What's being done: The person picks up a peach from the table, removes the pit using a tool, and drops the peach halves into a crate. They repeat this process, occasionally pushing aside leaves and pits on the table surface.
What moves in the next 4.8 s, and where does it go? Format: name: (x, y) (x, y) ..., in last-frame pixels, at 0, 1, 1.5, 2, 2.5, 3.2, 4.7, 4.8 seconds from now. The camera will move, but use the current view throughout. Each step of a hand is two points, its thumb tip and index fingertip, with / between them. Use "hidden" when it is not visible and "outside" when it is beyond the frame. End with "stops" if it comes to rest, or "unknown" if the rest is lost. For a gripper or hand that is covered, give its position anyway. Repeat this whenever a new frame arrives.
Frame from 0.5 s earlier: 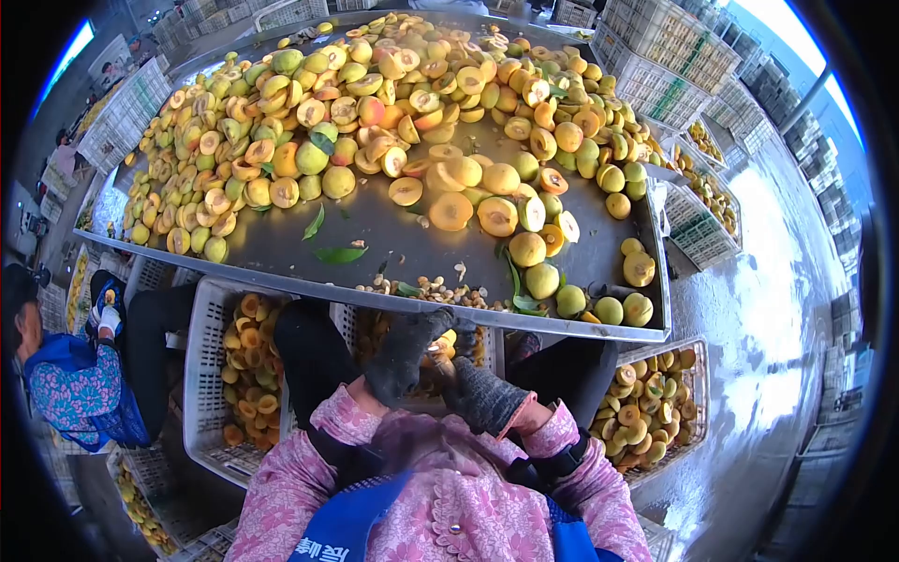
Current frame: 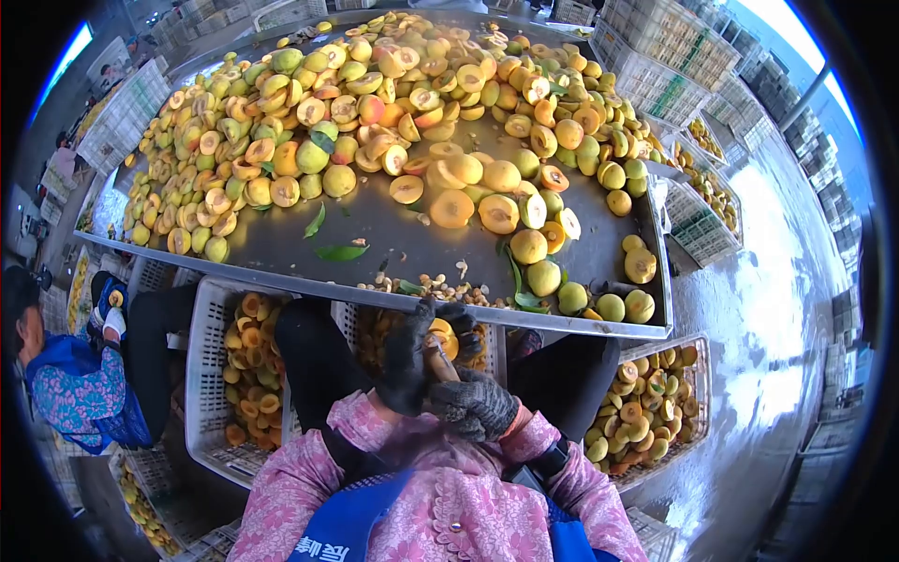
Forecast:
wooden-handled pitting tool: (440, 362) (459, 363) (464, 339) (441, 334) (432, 343) (436, 351) hidden hidden
yellow peach half: (406, 188) (412, 183) (399, 242) (420, 318) (430, 325) (431, 329) hidden hidden
left hand: (438, 318)/(454, 309) (417, 186)/(403, 182) (389, 223)/(425, 222) (421, 299)/(440, 281) (422, 310)/(439, 297) (417, 303)/(446, 304) (340, 257)/(332, 236) (424, 223)/(420, 203)
right hand: (444, 388)/(432, 385) (463, 385)/(462, 374) (463, 372)/(458, 363) (444, 371)/(433, 322) (431, 374)/(424, 349) (439, 378)/(428, 378) (450, 398)/(449, 387) (454, 398)/(453, 387)

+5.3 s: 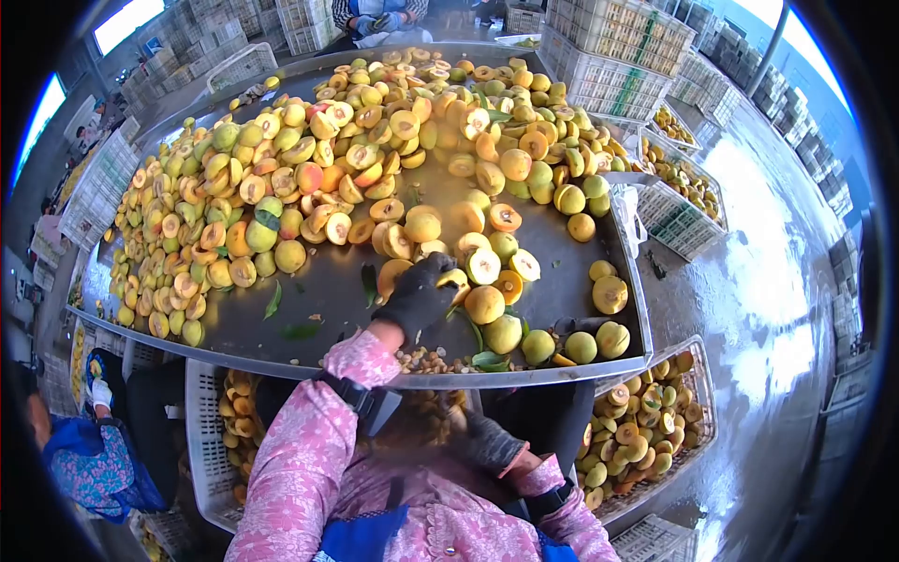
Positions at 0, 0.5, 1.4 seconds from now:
wooden-handled pitting tool: (458, 417) (457, 381) (407, 428)
yellow peach half: (452, 285) (418, 399) (389, 409)
left hand: (454, 287)/(451, 264) (416, 394)/(434, 367) (398, 403)/(405, 385)
right hand: (449, 440)/(445, 418) (423, 414)/(441, 375) (415, 465)/(406, 427)

